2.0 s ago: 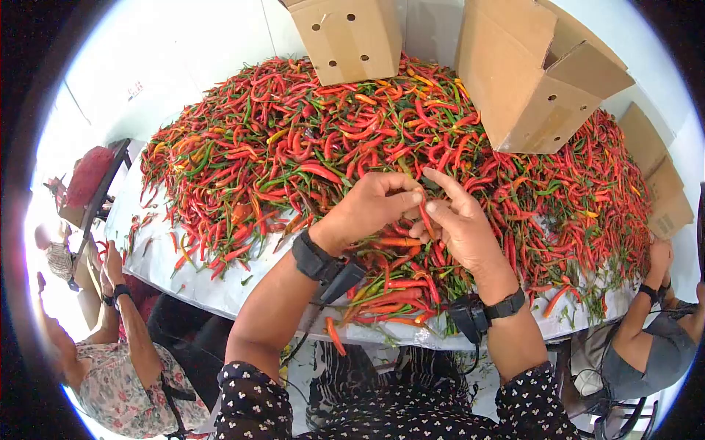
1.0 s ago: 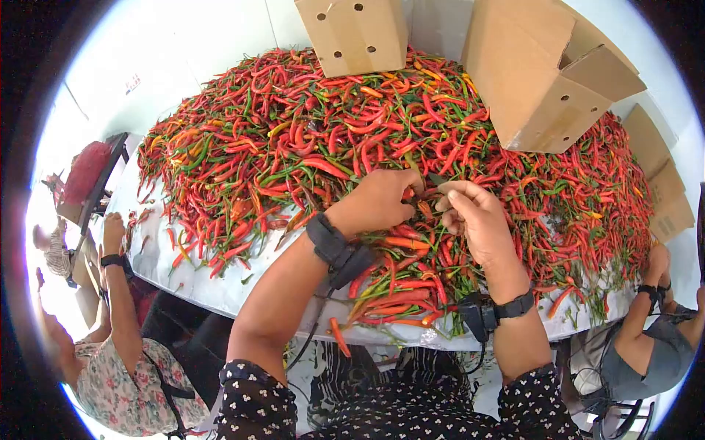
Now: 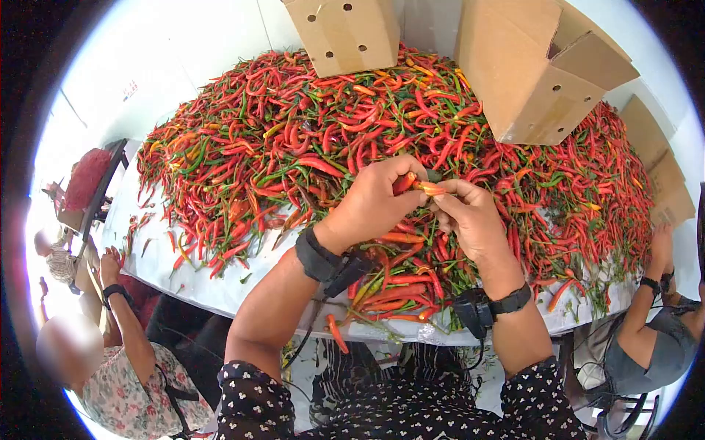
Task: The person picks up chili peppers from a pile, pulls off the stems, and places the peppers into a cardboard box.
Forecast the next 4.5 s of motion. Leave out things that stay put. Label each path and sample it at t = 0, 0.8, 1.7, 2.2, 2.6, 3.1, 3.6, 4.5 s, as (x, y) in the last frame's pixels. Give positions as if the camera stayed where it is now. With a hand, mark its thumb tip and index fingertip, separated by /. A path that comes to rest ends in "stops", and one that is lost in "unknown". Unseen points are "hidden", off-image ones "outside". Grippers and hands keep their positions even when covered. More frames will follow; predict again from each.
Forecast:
orange-red chili pepper: (425, 187) (378, 172) hidden hidden hidden (394, 177) (396, 198) (408, 202)
long yellow-green chili pepper: hidden (412, 169) (392, 140) (408, 243) stops
curved red chili pepper: hidden hidden hidden (392, 139) (401, 132) (416, 167) (417, 168) (456, 186)
left hand: (422, 195)/(422, 187) (381, 143)/(390, 141) (398, 152)/(391, 155) (398, 153)/(394, 141) (412, 160)/(406, 162) (426, 184)/(430, 179) (422, 182)/(431, 184) (423, 174)/(426, 181)
right hand: (436, 193)/(431, 193) (466, 175)/(448, 182) (469, 172)/(458, 181) (465, 173)/(456, 181) (461, 176)/(452, 184) (438, 198)/(430, 196) (435, 207)/(429, 204) (461, 182)/(455, 188)

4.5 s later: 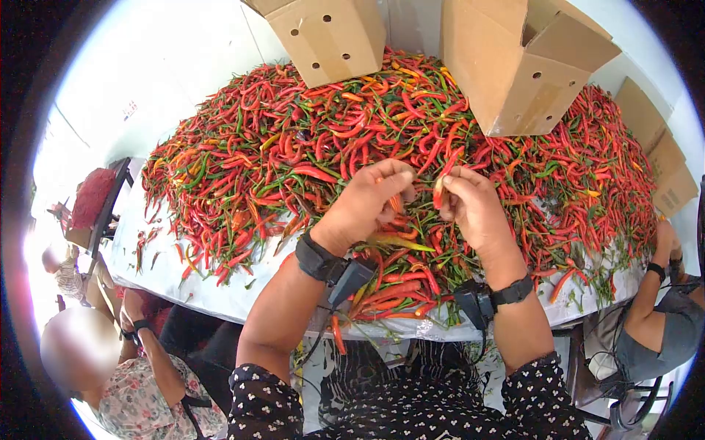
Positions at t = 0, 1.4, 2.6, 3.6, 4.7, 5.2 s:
orange-red chili pepper: (395, 201) (395, 168) (378, 161) hidden hidden hidden
curved red chili pepper: (442, 183) (448, 193) hidden outside hidden hidden
left hand: (408, 174)/(412, 180) (431, 178)/(432, 177) (399, 159)/(390, 150) outside (457, 168)/(457, 154) (375, 227)/(371, 209)
right hand: (447, 178)/(441, 184) (446, 175)/(433, 177) (433, 184)/(426, 195) (454, 169)/(431, 179) (468, 163)/(438, 161) (464, 162)/(447, 185)

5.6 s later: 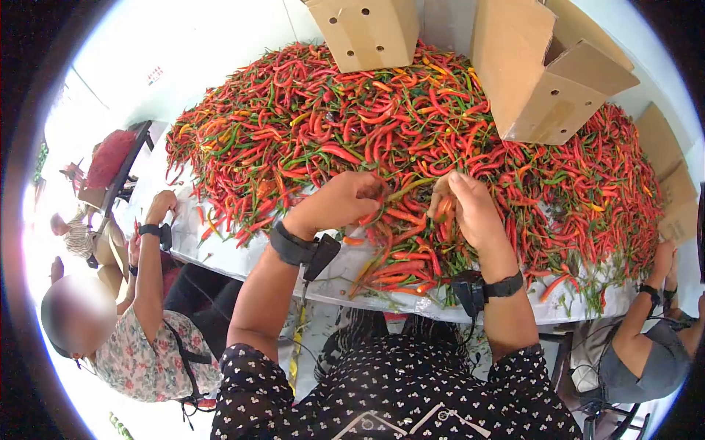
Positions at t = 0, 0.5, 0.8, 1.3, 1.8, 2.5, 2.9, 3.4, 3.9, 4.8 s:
long yellow-green chili pepper: (410, 188) (410, 188) (410, 188) (410, 188) (410, 188) (410, 188) (437, 180) (432, 191) stops
slender red chili pepper: hidden hidden (381, 131) (410, 152) (439, 177) (447, 179) (451, 183) (435, 178) (456, 190) hidden
left hand: (377, 207)/(385, 192) (408, 207)/(416, 202) (380, 155)/(369, 149) (416, 168)/(414, 169) (429, 193)/(432, 175) (428, 199)/(426, 198) (433, 218)/(427, 223) (420, 179)/(419, 173) (387, 151)/(386, 146) (428, 187)/(426, 177)
right hand: (454, 171)/(440, 193) (454, 175)/(445, 177) (445, 178)/(439, 181) (445, 180)/(440, 181) (438, 185)/(437, 181) (449, 177)/(448, 181) (455, 174)/(450, 175) (442, 183)/(440, 182) (459, 174)/(451, 168) (441, 184)/(438, 178)

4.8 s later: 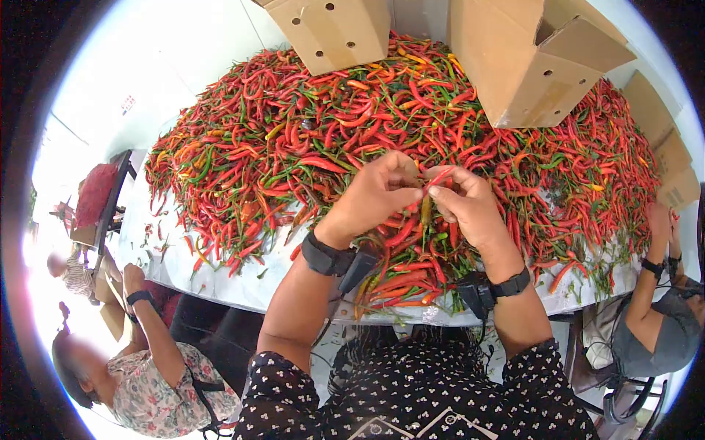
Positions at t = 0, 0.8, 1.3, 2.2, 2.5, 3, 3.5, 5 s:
red chili pepper: (435, 181) (436, 181) (436, 179) (466, 185) (465, 193) (463, 198) (457, 207) (458, 205)
thin orange chili pepper: hidden hidden hidden hidden hidden hidden (429, 182) (361, 151)
left hand: (422, 193)/(417, 182) (410, 193)/(410, 190) (404, 190)/(408, 188) (359, 182)/(357, 173) (373, 193)/(367, 177) (395, 204)/(383, 198) (409, 200)/(416, 195) (359, 161)/(367, 156)
right hand: (434, 187)/(430, 180) (439, 184)/(441, 175) (443, 180)/(442, 173) (473, 161)/(464, 168) (467, 163)/(459, 172) (458, 166)/(453, 175) (442, 180)/(440, 181) (443, 181)/(436, 181)

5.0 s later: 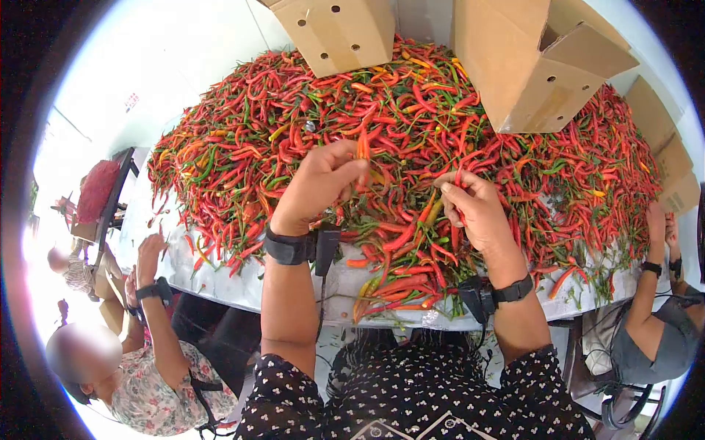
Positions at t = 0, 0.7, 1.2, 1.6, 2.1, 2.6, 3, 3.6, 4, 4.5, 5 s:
long red chili pepper: hidden hidden hidden hidden (435, 149) (450, 179) (453, 175) (458, 172) (465, 191) (464, 196) (460, 202)
left hand: (361, 164)/(370, 159) (351, 180)/(355, 157) (360, 163)/(365, 157) (371, 147)/(358, 142) (430, 217)/(429, 204) (422, 187)/(426, 192) (430, 197)/(426, 203) (424, 203)/(421, 203) (365, 158)/(362, 154) (376, 159)/(392, 141) (374, 171)/(375, 157)
right hand: (445, 185)/(438, 185) (446, 186)/(437, 186) (442, 187)/(437, 187) (438, 188)/(431, 186) (440, 187)/(433, 178) (440, 188)/(436, 172) (449, 181)/(445, 175) (458, 174)/(456, 175) (474, 170)/(462, 174) (471, 168)/(459, 176) (457, 178)/(453, 179)

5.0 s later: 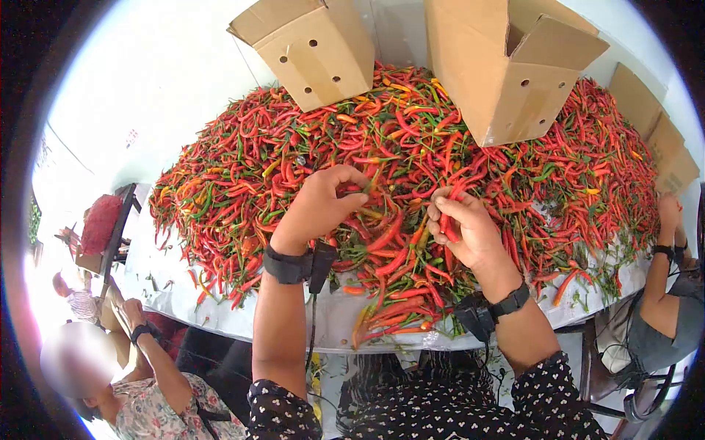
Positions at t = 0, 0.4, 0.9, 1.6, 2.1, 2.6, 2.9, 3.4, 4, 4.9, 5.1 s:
long red chili pepper: (447, 220) (447, 225) (441, 217) (453, 229) (458, 200) (464, 220) hidden hidden hidden hidden hidden
bright red chili pepper: hidden (411, 216) (412, 211) (433, 196) (435, 196) (459, 182) (477, 200) (476, 207) (462, 219) (461, 223) (455, 230)
orange chili pepper: hidden hidden hidden hidden hidden hidden (428, 221) (427, 189) (434, 203) (447, 218) (438, 229)
left hand: (361, 199)/(361, 185) (406, 198)/(407, 193) (410, 194)/(412, 180) (419, 219)/(419, 212) (411, 212)/(404, 209) (409, 202)/(402, 206) (419, 222)/(411, 217) (405, 203)/(405, 210) (419, 216)/(419, 219) (398, 196)/(408, 196) (403, 200)/(414, 201)
right hand: (442, 197)/(438, 198) (435, 204)/(431, 204) (419, 220)/(420, 217) (439, 198)/(435, 193) (433, 203)/(432, 196) (458, 184)/(456, 185) (487, 173)/(480, 178) (478, 175)/(472, 177) (452, 185)/(442, 185) (448, 189)/(441, 198) (435, 200)/(427, 204)

